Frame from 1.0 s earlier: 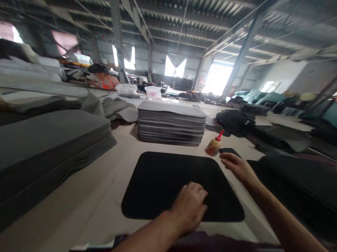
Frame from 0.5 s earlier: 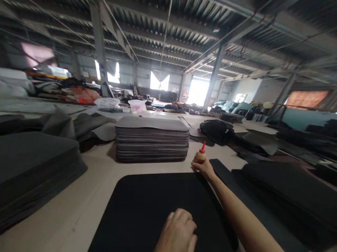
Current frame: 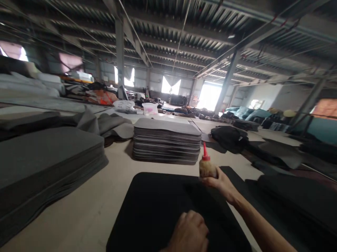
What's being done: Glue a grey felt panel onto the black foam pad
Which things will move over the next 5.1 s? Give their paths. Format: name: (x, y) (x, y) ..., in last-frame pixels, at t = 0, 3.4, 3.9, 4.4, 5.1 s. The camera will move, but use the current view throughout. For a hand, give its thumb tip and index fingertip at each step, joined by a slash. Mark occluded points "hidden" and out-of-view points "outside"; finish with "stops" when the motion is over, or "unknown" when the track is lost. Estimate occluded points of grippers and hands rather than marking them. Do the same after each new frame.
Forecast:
glue bottle with red nozzle: (207, 168) (147, 206) (150, 182) (151, 176) (151, 179)
right hand: (204, 178)/(204, 168) (149, 206)/(151, 199) (151, 181)/(154, 177) (151, 173)/(153, 169) (151, 179)/(153, 174)

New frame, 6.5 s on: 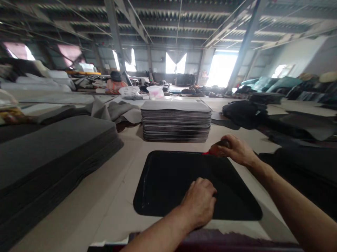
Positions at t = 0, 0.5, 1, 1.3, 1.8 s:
glue bottle with red nozzle: (219, 148) (248, 156) (291, 203) (301, 233) (237, 214)
left hand: (215, 200)/(217, 196) (214, 198)/(216, 193) (214, 197)/(214, 191) (216, 198)/(210, 190) (172, 174)/(173, 169)
right hand: (219, 146)/(221, 143) (248, 153)/(251, 151) (292, 201)/(295, 194) (310, 235)/(309, 223) (241, 215)/(239, 201)

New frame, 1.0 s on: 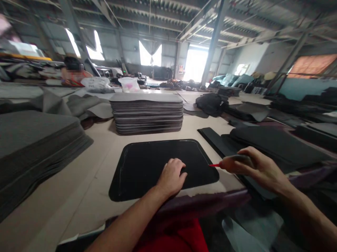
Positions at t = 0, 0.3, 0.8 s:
glue bottle with red nozzle: (233, 164) (236, 180) (198, 179)
left hand: (185, 174)/(185, 169) (186, 174)/(182, 169) (149, 162)/(150, 158)
right hand: (233, 162)/(237, 158) (240, 180)/(241, 173) (200, 178)/(200, 170)

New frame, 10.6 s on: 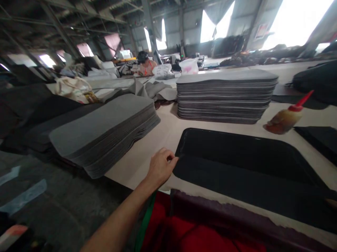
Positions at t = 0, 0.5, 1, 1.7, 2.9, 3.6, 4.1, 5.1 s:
glue bottle with red nozzle: (283, 120) (283, 120) (283, 120) (283, 120) (289, 124) (213, 164) (201, 163) (191, 158)
long dark fabric strip: (245, 188) (247, 188) (243, 184) (235, 186) stops
left hand: (176, 158)/(174, 162) (174, 158)/(174, 154) (195, 166)/(195, 158) (190, 190)/(195, 165) (177, 175)/(182, 161) (177, 173)/(176, 148) stops

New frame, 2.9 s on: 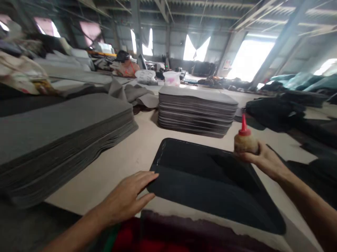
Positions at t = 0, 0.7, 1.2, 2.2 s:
glue bottle with red nozzle: (245, 143) (188, 182) (177, 180) (168, 176)
left hand: (150, 194)/(157, 177) (151, 191)/(153, 163) stops
right hand: (237, 153)/(242, 144) (192, 189)/(191, 174) (181, 182)/(177, 172) (173, 174)/(175, 172)

